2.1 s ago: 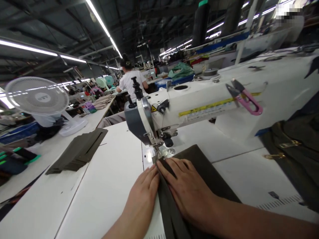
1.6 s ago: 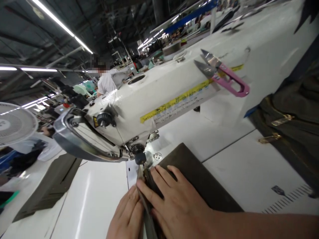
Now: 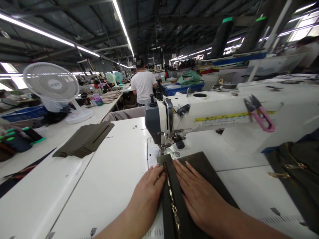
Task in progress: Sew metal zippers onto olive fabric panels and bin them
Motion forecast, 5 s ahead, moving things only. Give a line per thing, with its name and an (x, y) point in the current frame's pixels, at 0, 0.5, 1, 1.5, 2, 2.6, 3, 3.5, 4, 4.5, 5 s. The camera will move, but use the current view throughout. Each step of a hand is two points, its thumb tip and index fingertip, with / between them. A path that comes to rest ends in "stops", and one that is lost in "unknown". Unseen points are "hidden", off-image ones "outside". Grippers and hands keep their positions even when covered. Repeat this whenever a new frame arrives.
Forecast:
olive fabric panel with metal zipper: (186, 198) (185, 181) (184, 177) (190, 173) (189, 173) (182, 175) (183, 175) (185, 176) (185, 178) (186, 168) (186, 172)
left hand: (158, 186)/(168, 174) (164, 167)/(169, 161) (164, 167)/(169, 161) (162, 172)/(168, 161) (162, 168)/(171, 159) (165, 167)/(168, 161) (164, 166)/(168, 161) (166, 166)/(168, 161) (167, 164)/(170, 160) (162, 171)/(169, 164) (162, 185)/(171, 177)
right hand: (182, 190)/(167, 170) (182, 174)/(170, 158) (181, 169)/(169, 154) (174, 164)/(167, 150) (173, 166)/(169, 150) (177, 173)/(167, 158) (179, 174)/(168, 159) (180, 173)/(168, 158) (178, 171)/(168, 157) (181, 181)/(170, 165) (181, 210)/(170, 203)

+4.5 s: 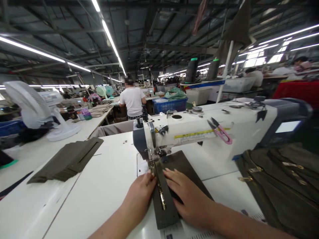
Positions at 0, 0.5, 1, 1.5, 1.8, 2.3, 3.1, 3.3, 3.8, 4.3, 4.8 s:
olive fabric panel with metal zipper: (173, 182) (172, 186) (173, 182) (171, 170) (170, 168) (168, 168) (167, 171) (168, 169) (169, 169) (171, 170) (169, 167)
left hand: (151, 187)/(158, 179) (151, 202)/(160, 193) (155, 197)/(161, 192) (153, 182)/(158, 181) (150, 176)/(155, 176) (152, 188)/(148, 193) (158, 191)/(158, 196) (158, 191)/(158, 195) (159, 198)/(154, 202) (154, 197)/(160, 192) (156, 188)/(159, 185)
right hand: (169, 195)/(159, 180) (169, 225)/(159, 220) (168, 221)/(160, 221) (162, 199)/(159, 202) (161, 191)/(157, 196) (160, 172)/(158, 177) (160, 169)/(160, 172) (161, 168)/(161, 169) (163, 162)/(164, 166) (169, 190)/(159, 189) (168, 183)/(158, 183)

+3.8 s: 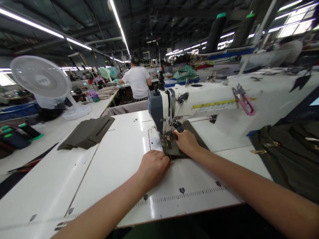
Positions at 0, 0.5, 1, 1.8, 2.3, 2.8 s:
olive fabric panel with metal zipper: (179, 141) (182, 140) (181, 138) (177, 133) (176, 135) (175, 134)
left hand: (171, 161)/(166, 165) (167, 160)/(171, 158) (169, 154)/(171, 153) (164, 145)/(166, 145) (162, 144)/(164, 145) (161, 145)/(163, 146)
right hand: (174, 135)/(174, 139) (181, 156)/(171, 155) (179, 151)/(169, 151) (175, 141)/(169, 145) stops

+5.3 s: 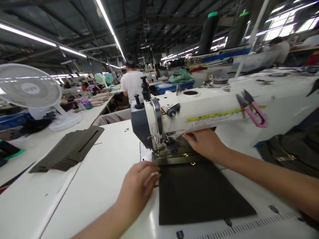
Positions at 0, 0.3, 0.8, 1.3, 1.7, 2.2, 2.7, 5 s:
olive fabric panel with metal zipper: (194, 176) (192, 168) (189, 168) (189, 168) (188, 168) (187, 165) (186, 166) (181, 193)
left hand: (159, 174)/(164, 172) (152, 162)/(157, 162) (155, 167)/(159, 164) (158, 165)/(161, 162) (155, 162)/(158, 163) (153, 162)/(157, 163) (153, 161)/(156, 162) (159, 173)/(162, 173)

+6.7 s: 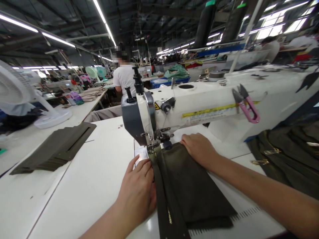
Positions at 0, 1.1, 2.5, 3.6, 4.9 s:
olive fabric panel with metal zipper: (185, 185) (180, 186) (174, 166) (170, 158) (169, 152)
left hand: (152, 187)/(157, 178) (154, 180)/(161, 167) (154, 179)/(160, 173) (146, 174)/(155, 163) (149, 171)/(155, 168)
right hand: (183, 141)/(184, 144) (163, 167)/(156, 156) (168, 196)/(159, 190) (158, 152)/(160, 153) (162, 170)/(154, 165)

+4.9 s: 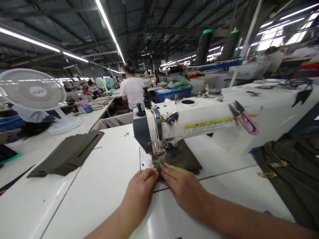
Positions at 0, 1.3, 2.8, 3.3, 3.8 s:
olive fabric panel with metal zipper: (174, 161) (171, 155) (184, 169) (190, 177) (191, 181)
left hand: (155, 178)/(161, 175) (155, 165)/(158, 166) (151, 170)/(157, 185) (189, 203)/(196, 191) (161, 181)/(166, 179)
right hand: (168, 178)/(159, 172) (164, 163)/(158, 166) unknown

